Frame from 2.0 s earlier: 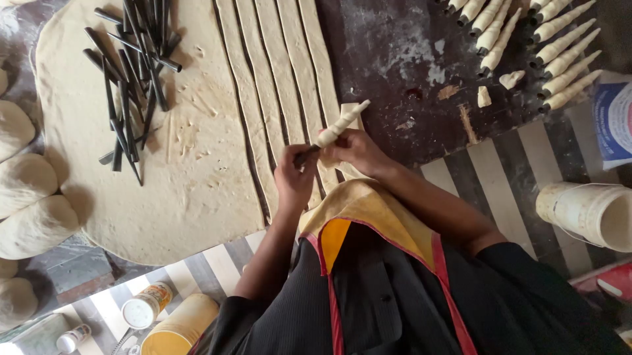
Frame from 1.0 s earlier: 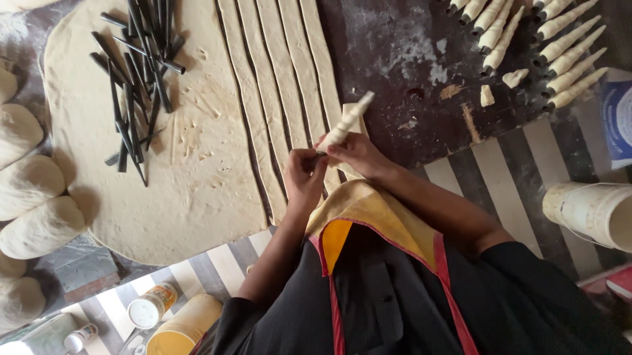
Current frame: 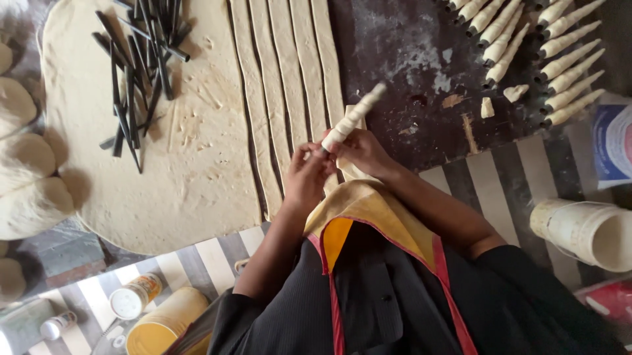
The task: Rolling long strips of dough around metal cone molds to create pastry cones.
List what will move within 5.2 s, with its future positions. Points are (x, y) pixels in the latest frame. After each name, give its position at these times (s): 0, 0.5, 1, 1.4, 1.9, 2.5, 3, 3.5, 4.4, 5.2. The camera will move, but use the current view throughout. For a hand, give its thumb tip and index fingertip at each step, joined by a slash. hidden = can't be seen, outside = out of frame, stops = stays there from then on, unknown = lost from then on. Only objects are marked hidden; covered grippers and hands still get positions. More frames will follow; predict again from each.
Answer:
metal cone mold for dough wrapping: (352, 118) (349, 116) (346, 113) (353, 121) (335, 121) (447, 108) (516, 88) (476, 82) (500, 79) (500, 79)
long dough strip: (357, 121) (358, 121) (357, 122) (360, 124) (387, 139) (387, 139) (387, 139) (387, 139) (349, 173) (350, 157)
small dough scrap: (487, 107) (487, 107) (487, 107) (487, 107) (487, 107) (487, 107) (460, 122) (458, 136) (497, 121) (497, 121)
lumpy dough scrap: (515, 93) (515, 93) (515, 93) (515, 93) (515, 93) (515, 93) (490, 111) (466, 128) (505, 116) (505, 116)
left hand: (318, 152)/(317, 149) (321, 154)/(314, 155) (320, 155)/(318, 153) (325, 156)/(311, 146) (312, 136)/(300, 136) (403, 132)/(392, 118) (455, 122)/(454, 103) (447, 108)/(441, 88) (335, 202)/(335, 198) (157, 140)/(143, 136)
right hand: (333, 147)/(324, 140) (331, 150)/(328, 148) (330, 154)/(322, 145) (330, 159)/(329, 154) (335, 178)/(327, 177) (393, 147)/(391, 144) (453, 128)/(454, 125) (454, 146)/(450, 138) (336, 145)/(336, 141) (374, 129)/(365, 126)

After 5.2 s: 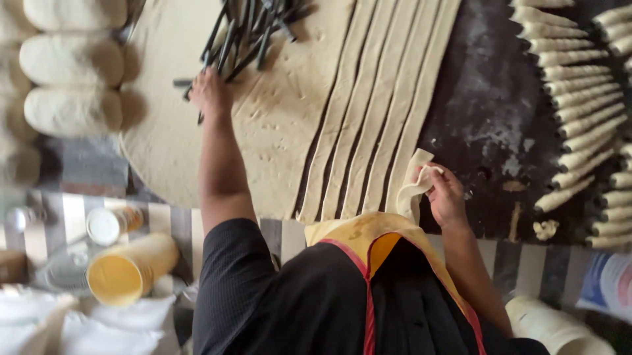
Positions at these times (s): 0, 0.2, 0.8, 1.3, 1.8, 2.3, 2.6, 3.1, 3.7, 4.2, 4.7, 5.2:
metal cone mold for dough wrapping: hidden (205, 71) (365, 174) (416, 163) (399, 183) (410, 176) (417, 162) (427, 162) (437, 155) (448, 176) stops
long dough strip: (414, 185) (413, 185) (421, 173) (444, 179) (443, 184) (445, 176) (443, 170) (430, 170) (434, 175) (442, 188) stops
left hand: (225, 83)/(215, 73) (213, 81)/(213, 86) (371, 173)/(375, 180) (398, 171)/(400, 160) (389, 181)/(389, 195) (395, 186)/(407, 186) (392, 174)/(390, 190) (404, 169)/(408, 178) (404, 164)/(405, 162) (407, 180)/(410, 176) stops
right hand: (436, 171)/(428, 164) (434, 168)/(426, 163) (420, 156)/(413, 155) (432, 163)/(428, 156) (435, 161)/(431, 145) (434, 160)/(427, 149) (429, 158)/(420, 149) (436, 155)/(428, 150) (444, 155)/(439, 146) (444, 179)/(445, 166) (436, 187)/(436, 174) (430, 188)/(425, 174)

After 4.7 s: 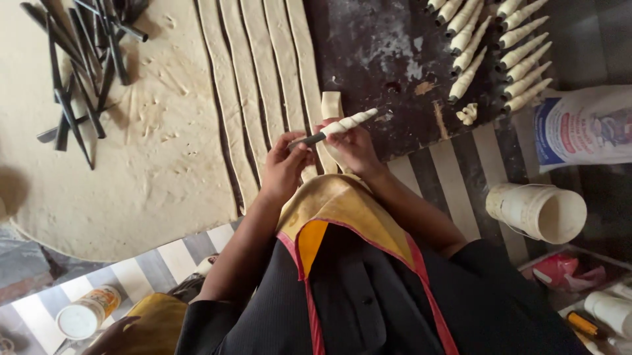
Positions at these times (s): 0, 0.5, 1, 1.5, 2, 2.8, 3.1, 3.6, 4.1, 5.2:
metal cone mold for dough wrapping: (338, 127) (336, 122) (333, 132) (336, 125) (341, 123) (340, 117) (348, 117) (346, 142) (331, 112) (467, 104)
long dough strip: (332, 138) (328, 138) (327, 145) (324, 145) (324, 148) (326, 141) (331, 138) (335, 111) (335, 128) (335, 128)
lumpy dough scrap: (470, 111) (470, 111) (470, 111) (470, 111) (470, 111) (470, 111) (470, 111) (470, 111) (470, 111) (468, 133)
left hand: (302, 144)/(303, 137) (299, 145)/(301, 140) (298, 148)/(302, 139) (301, 149)/(299, 144) (301, 145)/(299, 140) (295, 145)/(298, 144) (298, 145)/(301, 144) (331, 151)/(326, 126) (314, 127)/(306, 119) (437, 126)/(436, 106)
right hand: (330, 136)/(326, 122) (323, 140)/(315, 128) (320, 147)/(315, 132) (317, 148)/(311, 131) (315, 147)/(311, 131) (312, 146)/(307, 127) (317, 145)/(309, 129) (311, 169)/(306, 152) (319, 146)/(315, 131) (446, 137)/(448, 135)

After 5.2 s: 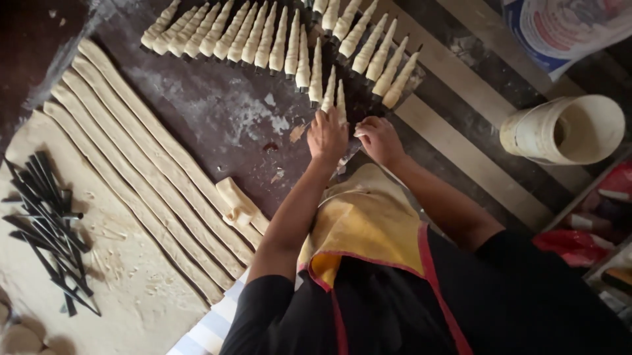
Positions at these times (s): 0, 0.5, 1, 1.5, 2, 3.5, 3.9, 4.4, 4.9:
metal cone mold for dough wrapping: (341, 105) (320, 118) stops
metal cone mold for dough wrapping: hidden hidden hidden hidden (120, 242) (217, 235) (209, 251) (199, 237) (206, 237)
long dough strip: (238, 204) (238, 204) (234, 215) (226, 204) (238, 202) (226, 206) (218, 218) (206, 226) (225, 214)
lumpy dough scrap: (359, 131) (344, 118) (326, 126) stops
left hand: (347, 126)/(333, 109) (277, 195)/(272, 193) (227, 245)/(226, 243) (103, 274)/(89, 277) (131, 255)/(143, 252) (207, 254)/(208, 246) (191, 268)/(207, 261) (198, 264)/(204, 249) (196, 264)/(201, 256)
right hand: (358, 133)/(357, 132) (339, 114)/(339, 107) (244, 220)/(236, 212) (223, 186)/(215, 180) (242, 197)/(237, 188) (227, 215)/(225, 214) (211, 217)/(208, 207) (202, 218)/(198, 216) (218, 210)/(218, 207)

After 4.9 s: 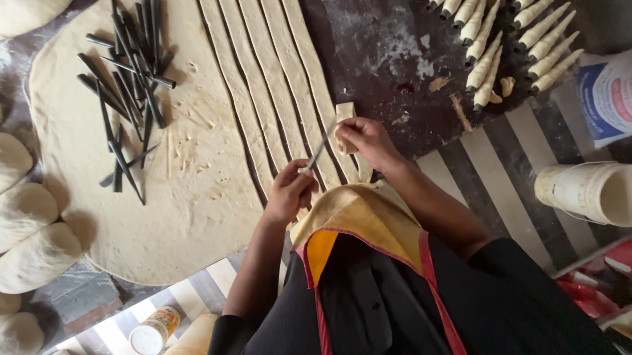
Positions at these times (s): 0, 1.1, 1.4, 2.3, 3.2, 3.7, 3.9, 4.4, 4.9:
metal cone mold for dough wrapping: (320, 150) (332, 163) (328, 164) (323, 173) (329, 169) (331, 156) (329, 150) (334, 152) (336, 148)
left hand: (307, 170)/(312, 165) (318, 176)/(318, 171) (318, 175)/(316, 167) (307, 176)/(318, 179) (315, 180)/(318, 179) (318, 174)/(319, 169) (313, 170)/(315, 162) (317, 172)/(324, 167) (319, 169)/(324, 164)
right hand: (342, 129)/(337, 128) (348, 142)/(343, 132) (346, 148)/(343, 144) (348, 150)/(343, 150) (350, 154)/(342, 152) (346, 135)/(340, 137) (349, 130)/(340, 126) (353, 131)/(343, 126) (345, 136)/(335, 129)

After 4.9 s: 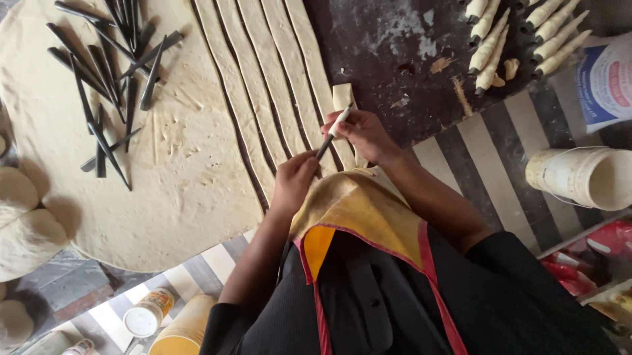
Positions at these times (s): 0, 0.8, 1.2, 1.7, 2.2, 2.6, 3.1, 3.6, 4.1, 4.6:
metal cone mold for dough wrapping: (330, 137) (330, 131) (329, 135) (339, 122) (350, 118) (351, 113) (355, 112) (355, 113) (348, 108) (345, 117)
long dough strip: (345, 120) (343, 123) (343, 122) (347, 134) (347, 141) (345, 142) (346, 144) (344, 144) (336, 148) (326, 171)
left hand: (312, 160)/(318, 154) (314, 157)/(312, 154) (306, 149)/(314, 150) (302, 140)/(313, 138) (303, 134)/(315, 135) (312, 141)/(311, 137) (313, 141)/(313, 137) (311, 139)/(310, 131) (307, 138)/(309, 134) (304, 149)/(307, 148)
right hand: (340, 124)/(329, 117) (336, 129)/(324, 122) (334, 129)/(325, 121) (337, 130)/(329, 117) (341, 131)/(334, 115) (336, 133)/(328, 116) (332, 134)/(325, 119) (331, 136)/(324, 119) (326, 134)/(319, 117) (322, 152)/(310, 136)

